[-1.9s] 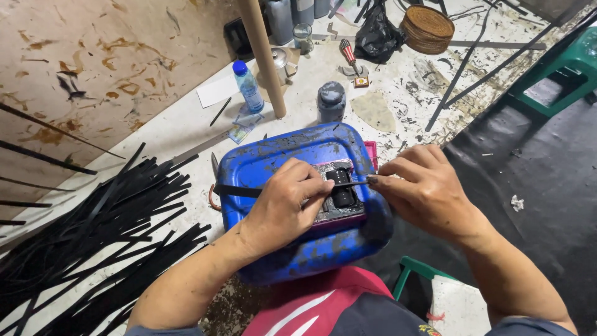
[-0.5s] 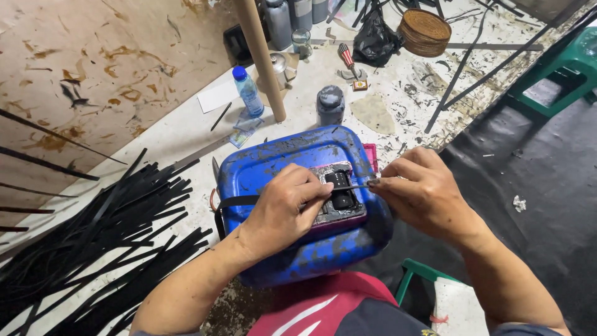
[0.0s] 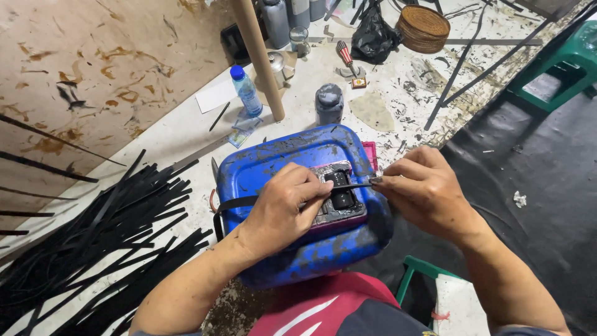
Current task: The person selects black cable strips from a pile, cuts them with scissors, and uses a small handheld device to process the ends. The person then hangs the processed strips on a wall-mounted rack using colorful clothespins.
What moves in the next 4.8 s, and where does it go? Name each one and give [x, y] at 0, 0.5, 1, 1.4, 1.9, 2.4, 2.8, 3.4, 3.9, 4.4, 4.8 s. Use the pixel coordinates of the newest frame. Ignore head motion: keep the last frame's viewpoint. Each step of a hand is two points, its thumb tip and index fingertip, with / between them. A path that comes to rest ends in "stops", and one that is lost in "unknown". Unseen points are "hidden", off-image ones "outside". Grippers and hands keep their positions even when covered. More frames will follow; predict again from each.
right hand: [377, 185]/[378, 188] [374, 186]/[376, 190] [376, 188]/[381, 191] [369, 188]/[374, 190] [370, 188]/[375, 192] [376, 187]/[381, 189] [359, 187]/[364, 192] [374, 188]/[379, 191] stops

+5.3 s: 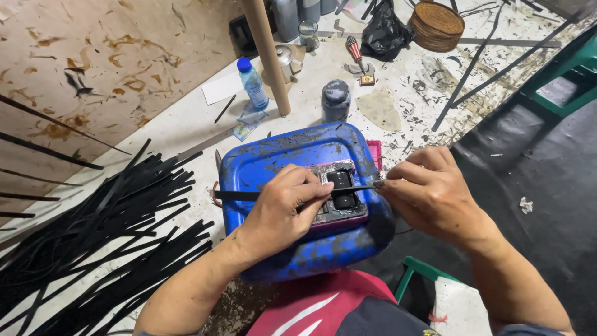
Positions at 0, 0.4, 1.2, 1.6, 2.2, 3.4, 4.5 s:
black strip: [353, 188] [352, 190] [342, 192] stops
right hand: [380, 188]/[383, 189] [378, 189]/[382, 194] [355, 191]/[357, 195] [353, 191]/[356, 194] [363, 192]/[366, 196] [360, 190]/[365, 193] [356, 192]/[360, 196]

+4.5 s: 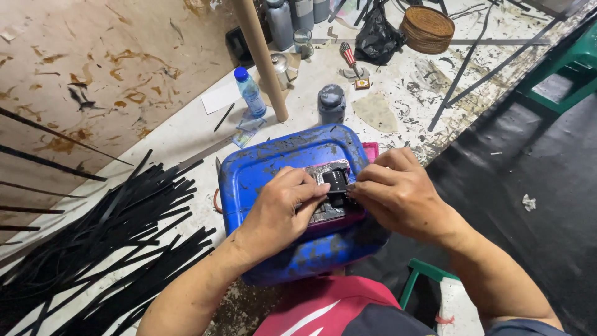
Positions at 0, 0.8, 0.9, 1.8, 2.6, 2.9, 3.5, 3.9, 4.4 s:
black strip: [338, 192] [350, 191] [355, 191] [380, 186] [398, 186] [397, 205] [324, 309] outside outside
left hand: [326, 195]/[329, 195] [328, 196]/[342, 191] [331, 197]/[345, 192] [359, 185]/[368, 176] [377, 182]/[382, 163] [361, 215]/[354, 220] [311, 308]/[314, 322] outside outside
right hand: [351, 190]/[355, 194] [363, 189]/[366, 191] [368, 189]/[371, 192] [398, 183]/[405, 187] [425, 186]/[433, 191] [429, 210]/[438, 219] [352, 326]/[353, 329] outside outside

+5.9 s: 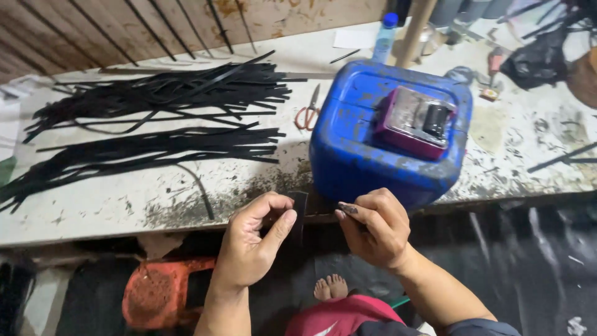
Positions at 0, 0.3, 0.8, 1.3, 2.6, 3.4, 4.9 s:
black strip: [298, 217] [348, 222] [452, 220] [493, 208] [435, 231] [430, 242] [418, 244]
thin metal rod: hidden hidden [488, 147] [433, 157] [452, 182] [446, 193] [438, 189]
left hand: [292, 214]/[294, 212] [342, 216]/[345, 218] [446, 215]/[447, 219] [488, 209]/[487, 211] [429, 204]/[429, 206] [422, 214]/[422, 216] [399, 218]/[396, 209]
right hand: [340, 210]/[348, 210] [392, 203]/[402, 203] [524, 166]/[523, 175] [451, 165]/[450, 161] [495, 182]/[503, 180] [485, 190]/[487, 187] [482, 190]/[491, 188]

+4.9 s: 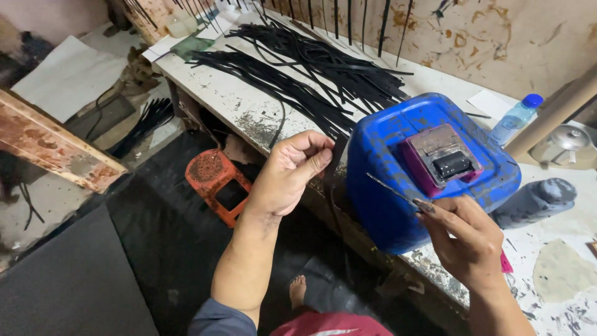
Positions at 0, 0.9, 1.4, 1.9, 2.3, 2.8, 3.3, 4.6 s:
black strip: [331, 182] [306, 173] [297, 178] [318, 197] [336, 206] [387, 230] [434, 261] [373, 228]
thin metal rod: [393, 189] [366, 173] [358, 178] [371, 184] [392, 190] [457, 214] [524, 251] [509, 213]
left hand: [333, 154]/[335, 148] [306, 137]/[305, 135] [295, 143]/[297, 139] [319, 173]/[322, 170] [337, 185]/[341, 185] [383, 222]/[382, 225] [429, 259]/[428, 258] [360, 223]/[353, 227]
right hand: [422, 213]/[423, 207] [402, 188]/[396, 186] [394, 189]/[389, 187] [405, 200]/[400, 194] [423, 214]/[421, 208] [465, 249]/[474, 244] [514, 276]/[513, 275] [419, 310]/[435, 307]

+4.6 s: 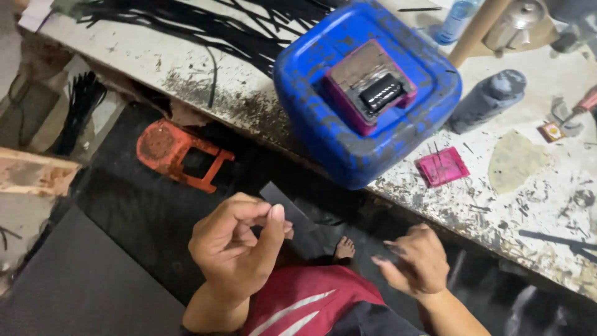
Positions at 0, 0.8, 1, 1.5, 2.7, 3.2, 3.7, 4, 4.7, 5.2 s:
black strip: [294, 210] [117, 210] [88, 219] [41, 232] outside outside outside outside outside outside
left hand: [278, 209]/[270, 217] [29, 227]/[24, 245] outside outside outside outside outside outside outside outside
right hand: [375, 259]/[390, 252] [192, 207]/[203, 206] [176, 203]/[185, 200] [152, 182]/[158, 181] outside outside outside outside outside outside

